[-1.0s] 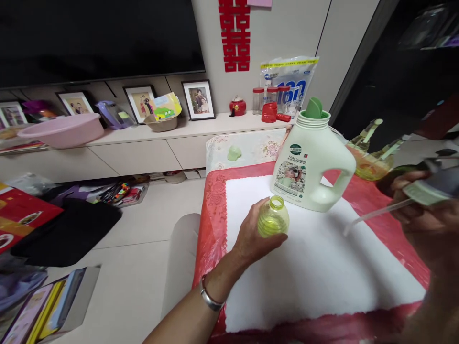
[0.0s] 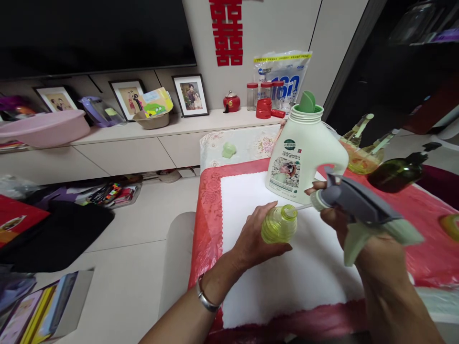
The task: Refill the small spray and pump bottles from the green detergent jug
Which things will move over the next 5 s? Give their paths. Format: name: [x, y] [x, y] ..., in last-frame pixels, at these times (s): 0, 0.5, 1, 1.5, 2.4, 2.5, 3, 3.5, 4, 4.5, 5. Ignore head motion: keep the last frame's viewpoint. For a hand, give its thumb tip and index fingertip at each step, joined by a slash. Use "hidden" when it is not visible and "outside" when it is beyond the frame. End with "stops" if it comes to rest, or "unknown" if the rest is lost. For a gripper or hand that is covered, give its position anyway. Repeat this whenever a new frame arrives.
yellow translucent spray bottle: [279, 226] [279, 225] [279, 225] [275, 226] [283, 233] stops
grey and pale green trigger spray head: [350, 197] [304, 203] [299, 203] [290, 203] [287, 205] [287, 204] [282, 204] [278, 203] [279, 202] [281, 201] [283, 201]
left hand: [290, 249]/[278, 202] [292, 249]/[279, 201] [292, 251]/[278, 200] [275, 230]/[277, 200] [283, 216]/[285, 200] [283, 214]/[281, 201] [280, 212]/[282, 201] [277, 214]/[275, 203] [279, 212]/[275, 201] [282, 213]/[277, 202] [275, 210]/[272, 205]

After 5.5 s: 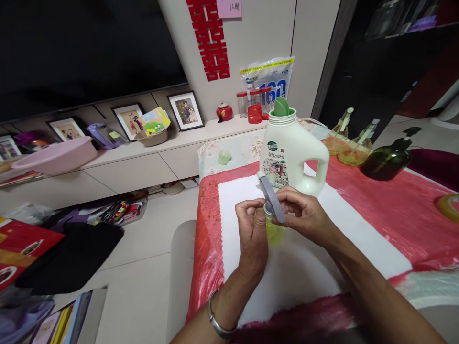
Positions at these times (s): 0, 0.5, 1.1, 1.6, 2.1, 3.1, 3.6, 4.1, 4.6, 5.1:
left hand: [260, 206]/[257, 205] [262, 208]/[257, 204] [265, 209]/[255, 203] [263, 210]/[254, 203] [261, 210]/[253, 203] [266, 213]/[254, 202] [266, 212]/[255, 199] [265, 213]/[254, 202] [267, 216]/[253, 199] [285, 241]/[264, 207]
right hand: [270, 216]/[268, 206] [273, 213]/[266, 207] [271, 212]/[264, 207] [268, 216]/[265, 205] [271, 213]/[262, 207] [272, 212]/[257, 205] [271, 213]/[258, 206] [272, 214]/[262, 205] [270, 218]/[257, 203] [274, 212]/[260, 206]

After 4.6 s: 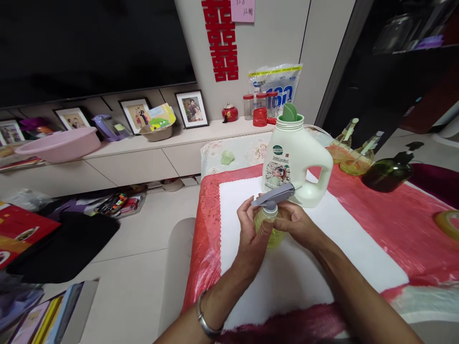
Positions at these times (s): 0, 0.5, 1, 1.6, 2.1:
yellow translucent spray bottle: [271, 230] [270, 229] [271, 230] [316, 249] [412, 190]
grey and pale green trigger spray head: [273, 197] [278, 198] [278, 200] [288, 199] outside
left hand: [269, 218]/[256, 200] [285, 245]/[265, 210] [282, 243]/[263, 212] [300, 265]/[264, 197] [272, 212]/[259, 200]
right hand: [272, 221]/[259, 205] [277, 215]/[262, 208] [274, 218]/[259, 210] [317, 309]/[266, 220] [389, 188]/[427, 164]

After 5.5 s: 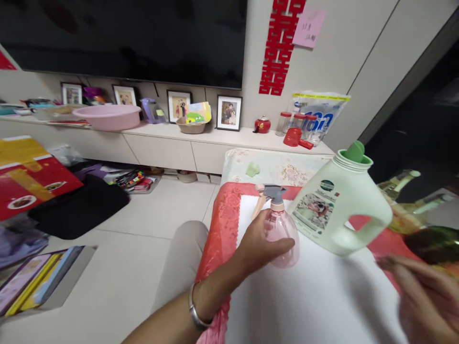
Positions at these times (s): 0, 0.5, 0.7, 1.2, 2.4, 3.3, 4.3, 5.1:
pink translucent spray bottle: [281, 236] [311, 274] [311, 293] [306, 288] [308, 285] [309, 286] [309, 288] [305, 284]
grey and pink trigger spray head: [273, 194] [298, 213] [291, 225] [288, 224] [294, 218] [288, 222] [284, 221] [277, 216]
left hand: [292, 241]/[281, 217] [302, 246]/[299, 225] [297, 239]/[299, 220] [299, 239]/[294, 220] [299, 240]/[302, 228] [302, 244]/[297, 228] [297, 238]/[297, 229] [289, 229]/[288, 223]
right hand: [369, 271]/[367, 255] [330, 292]/[301, 236] [341, 302]/[294, 243] [327, 295]/[290, 246] [330, 300]/[293, 242] [331, 302]/[295, 245] [334, 299]/[293, 244] [330, 302]/[292, 245]

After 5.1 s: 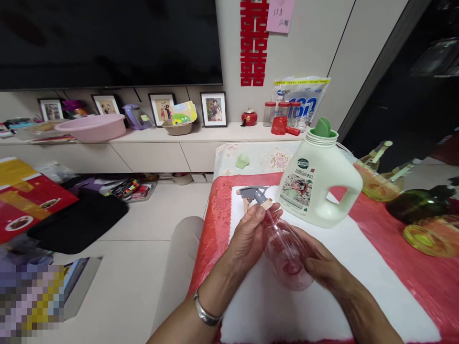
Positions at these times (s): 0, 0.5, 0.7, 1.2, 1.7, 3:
pink translucent spray bottle: [286, 252] [301, 257] [309, 262] [326, 270] hidden [269, 218]
grey and pink trigger spray head: [255, 196] [235, 181] [236, 183] [243, 189] [248, 191] [243, 191]
left hand: [266, 206]/[269, 203] [246, 184]/[247, 187] [246, 183]/[246, 187] [251, 188]/[253, 192] [254, 190]/[257, 197] [280, 230]/[261, 200]
right hand: [305, 262]/[276, 222] [319, 268]/[292, 228] [329, 273]/[297, 232] [361, 285]/[311, 235] unknown

